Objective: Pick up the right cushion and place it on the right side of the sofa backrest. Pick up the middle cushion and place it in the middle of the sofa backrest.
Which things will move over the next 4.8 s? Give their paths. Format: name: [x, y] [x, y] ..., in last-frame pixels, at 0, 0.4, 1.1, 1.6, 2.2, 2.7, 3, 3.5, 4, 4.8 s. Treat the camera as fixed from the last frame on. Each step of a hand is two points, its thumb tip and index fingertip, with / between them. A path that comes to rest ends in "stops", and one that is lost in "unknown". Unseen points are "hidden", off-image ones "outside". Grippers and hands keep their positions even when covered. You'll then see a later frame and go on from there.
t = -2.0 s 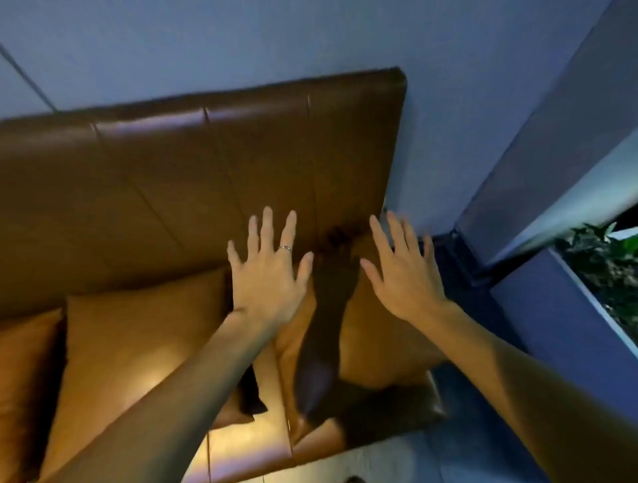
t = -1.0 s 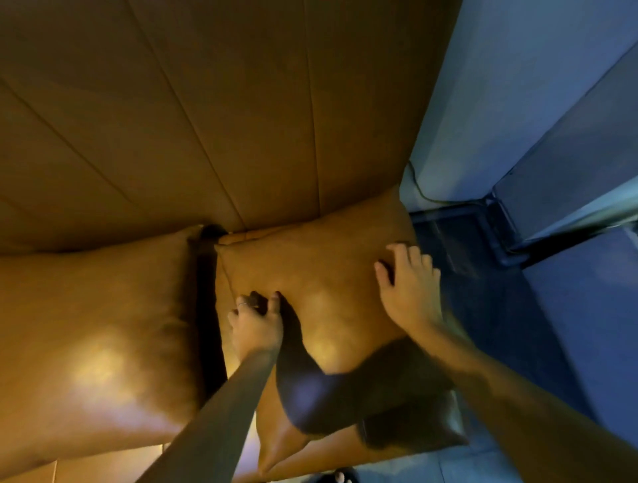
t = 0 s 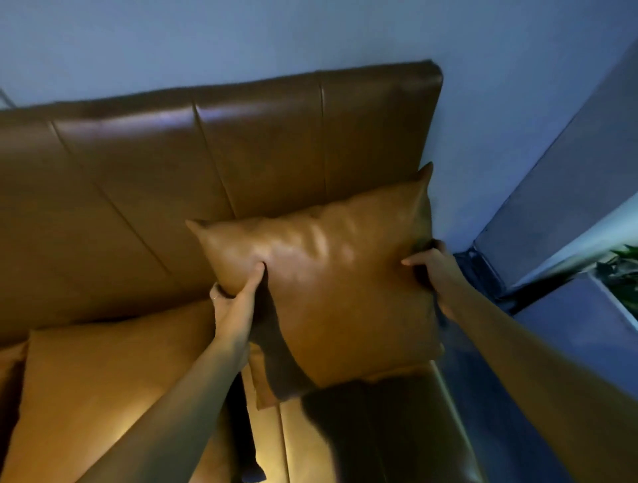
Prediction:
brown leather cushion: [334, 294] [320, 263] [321, 261] [328, 259] [336, 257] stops
brown leather cushion: [120, 408] [120, 408] [120, 408] [120, 408] [120, 408] [120, 408] [119, 412] [132, 417] [95, 350] [85, 301]
left hand: [260, 264]/[223, 278] [244, 236]/[233, 256] [250, 218]/[213, 232] [268, 216]/[230, 221] [191, 268]/[159, 266] [77, 356]/[52, 355] [60, 353]/[50, 361] [55, 351]/[34, 364] outside outside
right hand: [400, 263]/[414, 242] [385, 240]/[402, 216] [381, 204]/[406, 200] [382, 201]/[413, 199] [294, 249]/[328, 212] [146, 334]/[178, 296] [149, 331]/[183, 314] [173, 324]/[219, 324] [131, 272]/[194, 271] [136, 245]/[189, 236]

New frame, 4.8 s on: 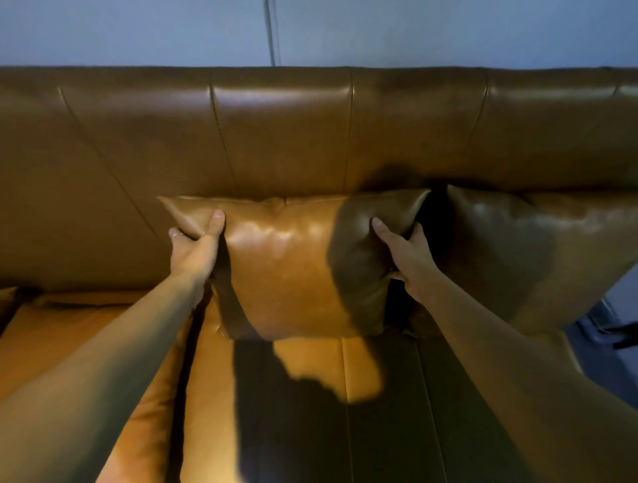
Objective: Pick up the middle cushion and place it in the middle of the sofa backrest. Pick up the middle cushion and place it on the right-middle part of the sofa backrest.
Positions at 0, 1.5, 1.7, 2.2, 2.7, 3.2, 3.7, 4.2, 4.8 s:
brown leather cushion: [85, 383] [85, 383] [84, 403] [98, 397] [64, 388] [45, 282] [79, 281] [96, 276] [115, 274]
left hand: [218, 204]/[180, 221] outside [10, 343]/[2, 347] [18, 340]/[0, 359] outside outside outside outside outside
right hand: [376, 221]/[401, 219] [85, 327]/[138, 298] [117, 332]/[165, 319] [124, 339]/[174, 340] [67, 335]/[138, 325] [43, 260]/[129, 246] [87, 247]/[145, 241] [92, 244]/[163, 241] outside

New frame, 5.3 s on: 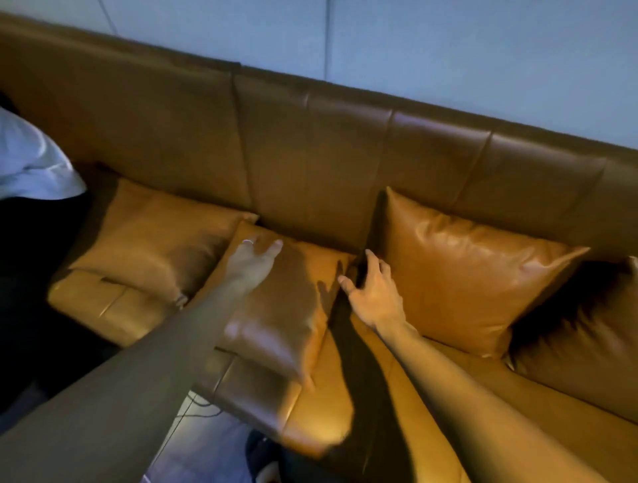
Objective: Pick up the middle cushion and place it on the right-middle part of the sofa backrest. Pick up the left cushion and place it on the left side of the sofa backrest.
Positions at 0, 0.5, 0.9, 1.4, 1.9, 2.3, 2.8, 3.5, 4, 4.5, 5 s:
brown leather cushion: [271, 299] [272, 298] [272, 301] [277, 272] [292, 218] [292, 217] [292, 217] [301, 219] stops
left hand: [284, 237]/[264, 241] [244, 249]/[229, 254] [248, 244]/[229, 254] [245, 215]/[225, 228] [250, 163]/[230, 181] [258, 160]/[244, 170] [254, 159]/[236, 174] [207, 176]/[205, 180] [138, 175]/[134, 181] [146, 197]/[139, 205] [149, 184]/[140, 204]
right hand: [338, 273]/[366, 249] [315, 262]/[337, 270] [320, 260]/[341, 282] [327, 256]/[342, 260] [335, 214]/[360, 211] [326, 205]/[359, 210] [326, 206]/[358, 211] [283, 201]/[315, 191] [197, 196]/[229, 195] [214, 214]/[236, 232] [201, 209]/[230, 227]

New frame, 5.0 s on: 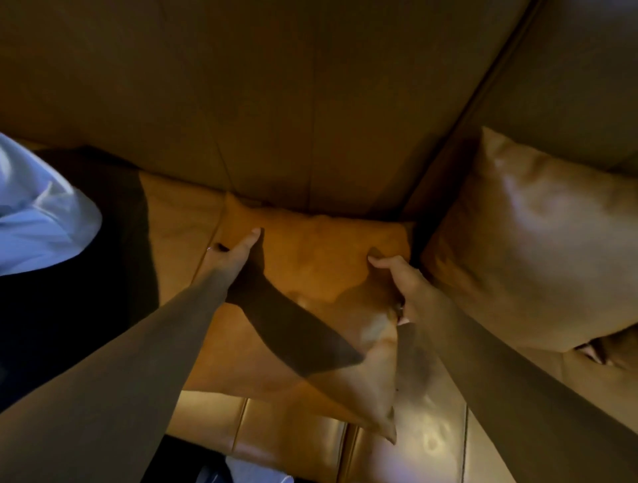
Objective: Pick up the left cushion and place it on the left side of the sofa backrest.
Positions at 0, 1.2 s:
brown leather cushion: [304, 309] [302, 185]
left hand: [257, 220]/[225, 243] [233, 119]/[199, 135]
right hand: [366, 256]/[393, 266] [371, 160]/[410, 166]

